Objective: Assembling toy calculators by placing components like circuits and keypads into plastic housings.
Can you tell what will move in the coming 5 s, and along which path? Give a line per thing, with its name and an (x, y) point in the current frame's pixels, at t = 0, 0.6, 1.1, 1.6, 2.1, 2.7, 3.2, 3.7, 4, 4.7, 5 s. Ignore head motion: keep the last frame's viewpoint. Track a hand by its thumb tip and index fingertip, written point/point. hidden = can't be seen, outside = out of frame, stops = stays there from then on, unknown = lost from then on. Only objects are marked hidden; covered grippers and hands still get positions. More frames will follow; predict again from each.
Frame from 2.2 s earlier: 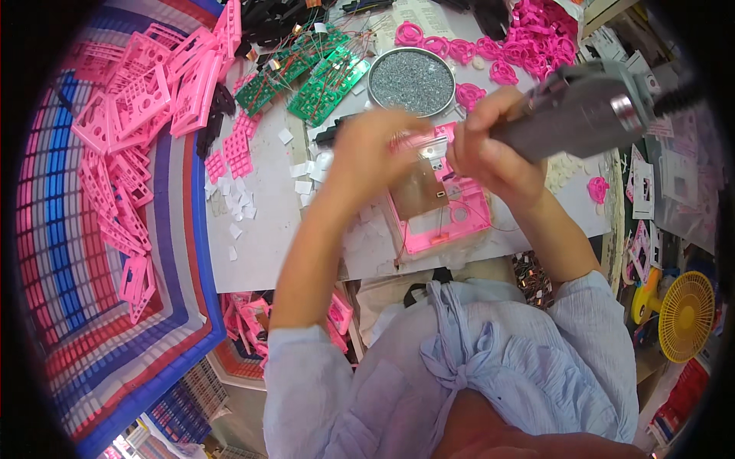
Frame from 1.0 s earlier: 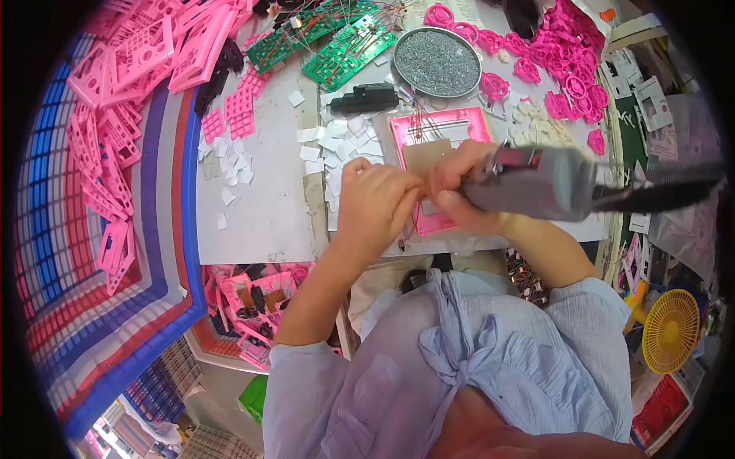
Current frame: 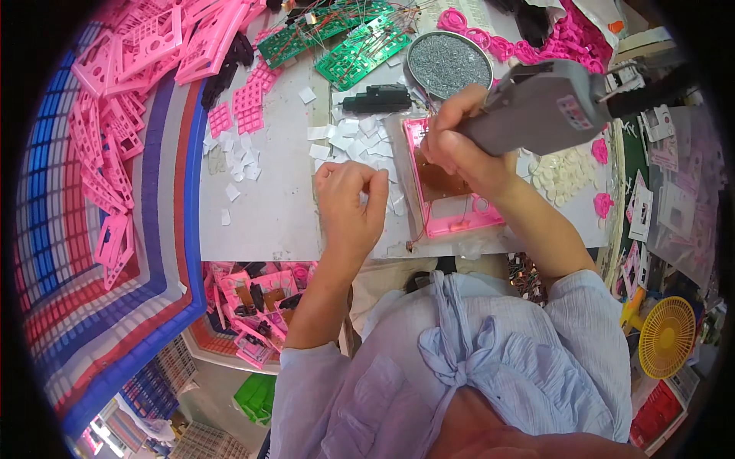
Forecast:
grey electric screwdriver: (531, 115) (557, 106) (578, 141) hidden hidden (566, 73) stops
left hand: (387, 175)/(380, 189) (418, 182)/(418, 178) (454, 197)/(445, 192) (432, 199)/(426, 203) (433, 210)/(435, 210) (421, 214)/(424, 209) (447, 213)/(445, 211) (438, 199)/(441, 197) (434, 200)/(435, 189) (399, 163)/(390, 149) (407, 243)/(401, 234)
right hand: (438, 140)/(444, 124) (448, 148)/(441, 117) (509, 174)/(501, 142) (497, 177)/(507, 123) (452, 195)/(444, 178) (453, 199)/(445, 182) (461, 216)/(461, 205) (455, 223)/(458, 214) (455, 224)/(456, 214) (467, 230)/(450, 211) (462, 232)/(445, 207)

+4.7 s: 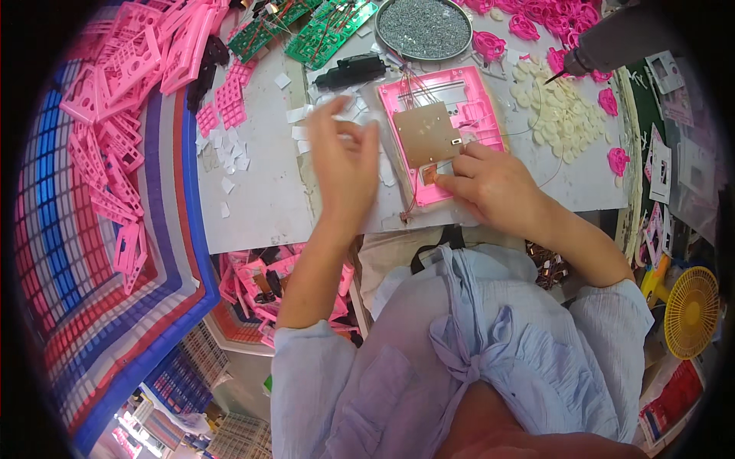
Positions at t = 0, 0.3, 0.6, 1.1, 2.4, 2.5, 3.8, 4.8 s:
left hand: (380, 132)/(368, 118) (403, 214)/(396, 205) (409, 209)/(403, 203) (388, 177)/(390, 185) (444, 182)/(441, 161) (453, 190)/(452, 169) (450, 199)/(473, 176) (425, 99)/(433, 85)
right hand: (465, 195)/(444, 176) (460, 198)/(436, 172) (453, 193)/(436, 172) (457, 200)/(433, 179) (494, 192)/(497, 181) (494, 190)/(498, 180) (424, 93)/(437, 85) (441, 77)/(421, 50)

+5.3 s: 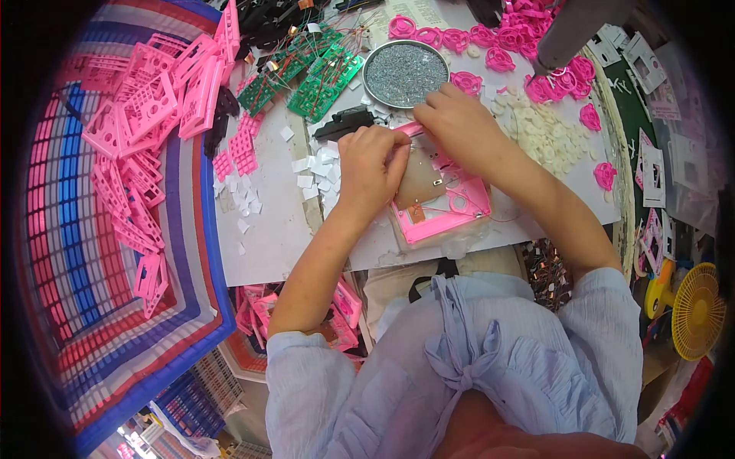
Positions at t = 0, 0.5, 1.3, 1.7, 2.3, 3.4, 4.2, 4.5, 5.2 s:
left hand: (405, 149)/(404, 143) (424, 150)/(420, 144) (427, 151)/(421, 146) (426, 151)/(420, 147) (427, 157)/(424, 150) (417, 148)/(414, 142) stops
right hand: (430, 129)/(420, 117) (446, 171)/(452, 165) (456, 173)/(454, 168) (448, 180)/(454, 173) (451, 178)/(455, 174) (449, 172)/(452, 163) (469, 180)/(471, 171) (447, 165)/(453, 158) (440, 149)/(440, 141)

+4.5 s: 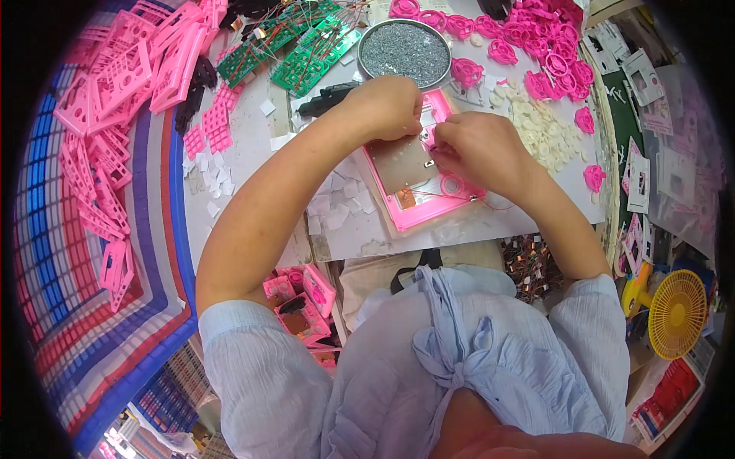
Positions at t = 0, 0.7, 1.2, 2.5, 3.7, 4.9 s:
left hand: (411, 129)/(405, 125) (414, 132)/(409, 125) (413, 129)/(405, 123) (405, 131)/(400, 130) (392, 126)/(394, 98) (383, 154)/(382, 150)
right hand: (441, 152)/(448, 146) (435, 135)/(436, 127) (433, 137)/(432, 128) (436, 156)/(428, 144) (400, 118)/(398, 110) (349, 94)/(335, 76)

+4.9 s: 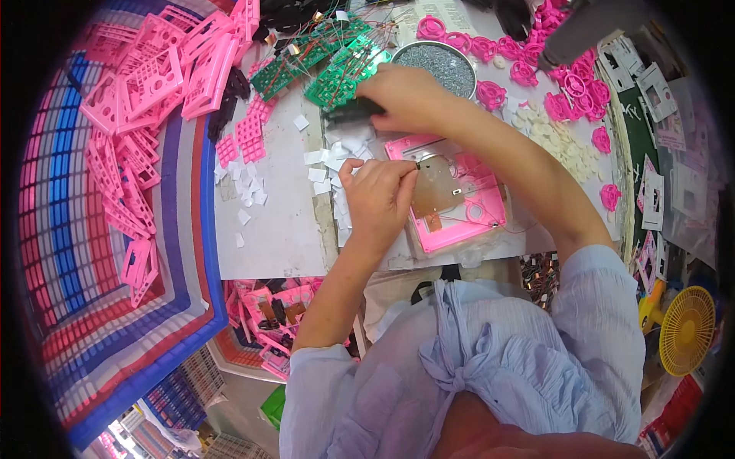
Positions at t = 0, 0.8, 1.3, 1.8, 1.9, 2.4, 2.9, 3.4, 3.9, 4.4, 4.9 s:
grey electric screwdriver: (580, 29) (580, 29) (580, 29) (580, 29) (580, 29) (574, 34) (568, 40) (577, 141) (572, 178) (577, 33) (577, 33)
black plastic holder piece: (356, 110) (445, 176) (437, 186) (433, 186) (431, 186) (450, 177) (453, 177) (452, 184) (445, 190) (457, 177) (432, 143)
left hand: (412, 173)/(411, 170) (424, 169)/(421, 163) (430, 172)/(425, 166) (436, 167)/(429, 170) (434, 166)/(428, 169) (423, 82)/(410, 73) (438, 201)/(431, 168) (446, 203)/(435, 173) (447, 204)/(443, 173) (444, 204)/(438, 172) (442, 201)/(418, 154)
right hand: (380, 114)/(367, 95) (474, 184)/(447, 153) (469, 194)/(454, 176) (456, 199)/(453, 178) (455, 199)/(452, 176) outside (523, 46)/(496, 17) (477, 165)/(471, 133) (451, 180)/(456, 165) (472, 194)/(439, 133) (444, 127)/(456, 118)

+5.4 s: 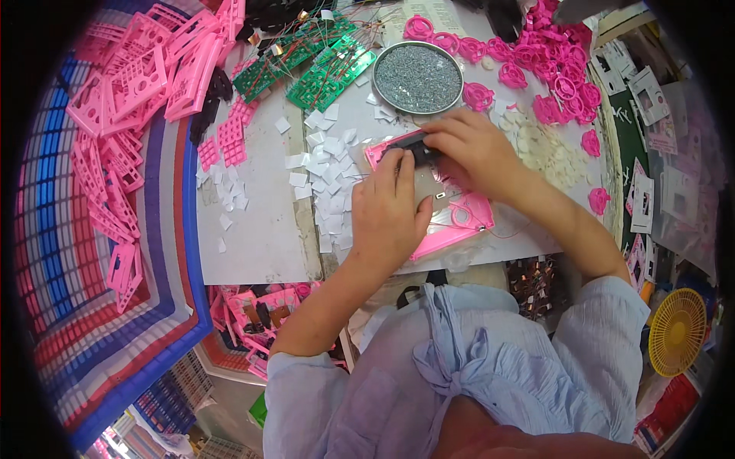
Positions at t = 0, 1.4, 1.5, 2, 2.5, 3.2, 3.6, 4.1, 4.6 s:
grey electric screwdriver: (580, 9) (620, 118) (620, 117) (613, 107) (506, 76) (555, 0) stops
pink calculator housing with circuit board: (434, 193) (434, 193) (434, 193) (434, 193) (434, 193) (274, 345) hidden hidden hidden
black plastic holder piece: (413, 148) (431, 138) (431, 138) (435, 143) (435, 146) (250, 325) hidden hidden hidden
round magenta plastic ring piece: (477, 96) (477, 96) (477, 96) (477, 96) (477, 96) (477, 96) (478, 96) (473, 126) (452, 193)
left hand: (424, 199)/(409, 154) (442, 169)/(441, 164) (443, 168)/(441, 165) (444, 155)/(433, 141) (434, 158)/(427, 142) (253, 325)/(243, 316) (346, 440)/(357, 420) outside (444, 245)/(452, 211)
right hand: (442, 158)/(432, 139) (525, 132)/(509, 102) (525, 133)/(511, 103) (506, 112)/(495, 90) (425, 108)/(435, 94) (539, 71)/(541, 60) (476, 92)/(476, 82) (496, 136)/(496, 129) (460, 189)/(453, 177)

